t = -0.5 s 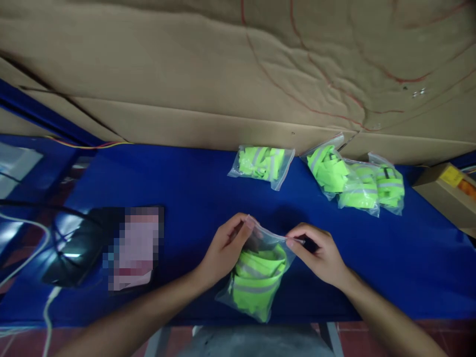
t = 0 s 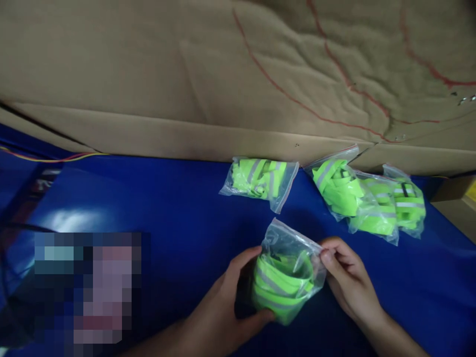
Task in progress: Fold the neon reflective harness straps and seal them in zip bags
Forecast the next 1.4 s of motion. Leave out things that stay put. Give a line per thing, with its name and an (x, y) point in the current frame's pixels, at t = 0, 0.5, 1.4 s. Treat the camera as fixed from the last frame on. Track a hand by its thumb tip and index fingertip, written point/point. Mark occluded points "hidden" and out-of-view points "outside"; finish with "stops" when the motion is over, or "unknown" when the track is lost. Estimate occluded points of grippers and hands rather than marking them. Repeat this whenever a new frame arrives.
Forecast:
zip bag with folded neon harness: (286, 276) (258, 243) (204, 183)
right hand: (323, 252)/(318, 253) (324, 243)/(311, 243) (347, 238)/(354, 219)

